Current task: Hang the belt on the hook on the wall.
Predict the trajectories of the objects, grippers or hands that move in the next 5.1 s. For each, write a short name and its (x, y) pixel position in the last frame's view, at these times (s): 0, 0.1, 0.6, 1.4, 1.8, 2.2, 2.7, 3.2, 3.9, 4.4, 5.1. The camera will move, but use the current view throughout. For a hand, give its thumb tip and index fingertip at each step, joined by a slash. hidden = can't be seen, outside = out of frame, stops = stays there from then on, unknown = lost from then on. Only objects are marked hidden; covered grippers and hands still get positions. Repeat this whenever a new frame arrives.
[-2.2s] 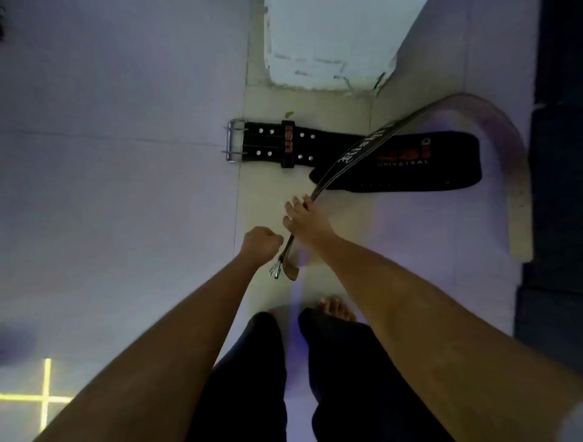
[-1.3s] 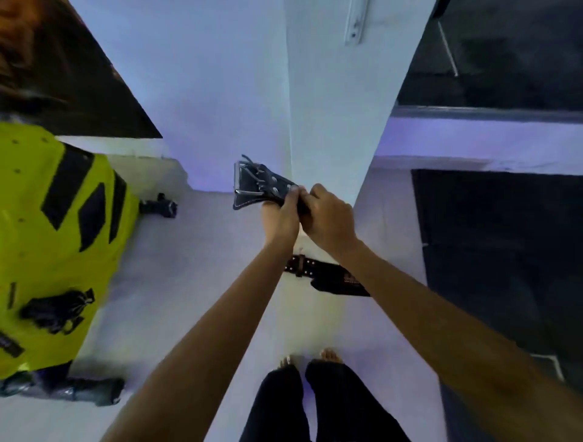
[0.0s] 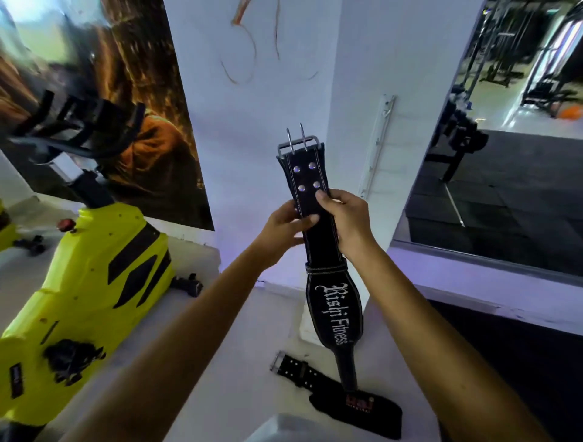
black Rishi Fitness belt: (334, 305) (342, 299) (313, 309) (301, 331) (326, 332) (321, 341) (309, 351) (319, 339) (331, 323) (344, 275) (392, 143)
left hand: (315, 222)/(318, 209) (318, 255)/(322, 246) (318, 209)/(313, 222) (305, 238)/(301, 214) (317, 235)/(303, 211) (332, 235)/(324, 208) (332, 226)/(340, 208) (338, 207)/(333, 165) (342, 202)/(339, 186) (371, 121)/(369, 109) outside
right hand: (317, 194)/(316, 196) (322, 185)/(322, 186) (328, 207)/(326, 207) (314, 227)/(332, 210) (330, 234)/(344, 210) (346, 238)/(357, 221) (345, 233)/(344, 214) (349, 210)/(358, 179) (360, 201)/(375, 187) (387, 123)/(403, 110) outside

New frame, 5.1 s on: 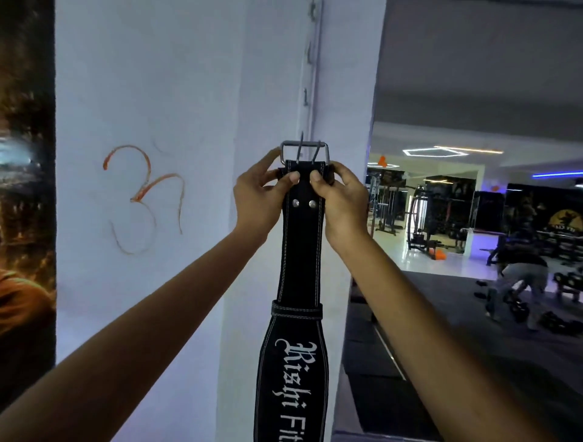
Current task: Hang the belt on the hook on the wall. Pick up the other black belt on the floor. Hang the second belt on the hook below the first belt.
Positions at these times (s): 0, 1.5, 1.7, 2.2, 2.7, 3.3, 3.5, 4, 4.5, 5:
black Rishi Fitness belt: (293, 369) (288, 322) (286, 326) stops
left hand: (297, 176)/(284, 153) (287, 212)/(284, 215) (270, 223)/(267, 223) (201, 435)/(209, 439) outside outside outside outside outside outside
right hand: (310, 176)/(317, 166) (299, 208)/(301, 212) (310, 226)/(323, 225) (226, 409)/(227, 411) outside outside outside outside outside outside

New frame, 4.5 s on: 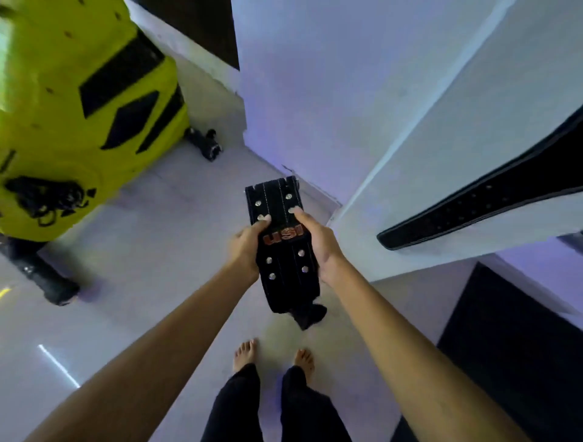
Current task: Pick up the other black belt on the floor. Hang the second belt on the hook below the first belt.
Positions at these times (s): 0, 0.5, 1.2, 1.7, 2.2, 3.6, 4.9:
black USI belt with red logo: (289, 269) (275, 208) (283, 206) (306, 183) (301, 213) (302, 284) (340, 308)
left hand: (274, 217)/(272, 225) outside outside (319, 227)/(314, 202) (313, 100)/outside outside/(373, 56) (423, 94)/(461, 139)
right hand: (287, 213)/(281, 228) outside/(302, 24) outside outside (352, 107)/outside (399, 223)/(474, 93) outside/(570, 122)

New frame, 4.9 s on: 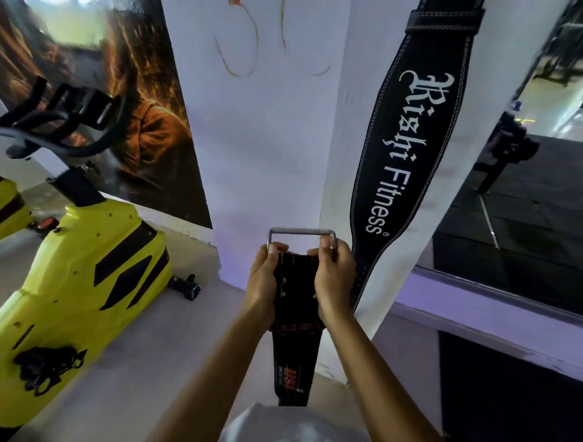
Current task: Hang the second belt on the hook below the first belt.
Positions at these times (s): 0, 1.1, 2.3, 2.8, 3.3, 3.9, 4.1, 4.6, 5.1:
black USI belt with red logo: (296, 346) (391, 207) (439, 43) (433, 55) (419, 62) (415, 93) (414, 103) (411, 107) (414, 111)
left hand: (274, 244)/(291, 250) outside outside outside outside (401, 92)/(406, 92) (386, 137)/(388, 134) (386, 156)/(376, 155) (387, 156)/(371, 132)
right hand: (325, 237)/(318, 240) outside outside outside outside (424, 81)/(428, 75) (406, 136)/(410, 127) (403, 149)/(405, 149) (420, 158)/(461, 127)

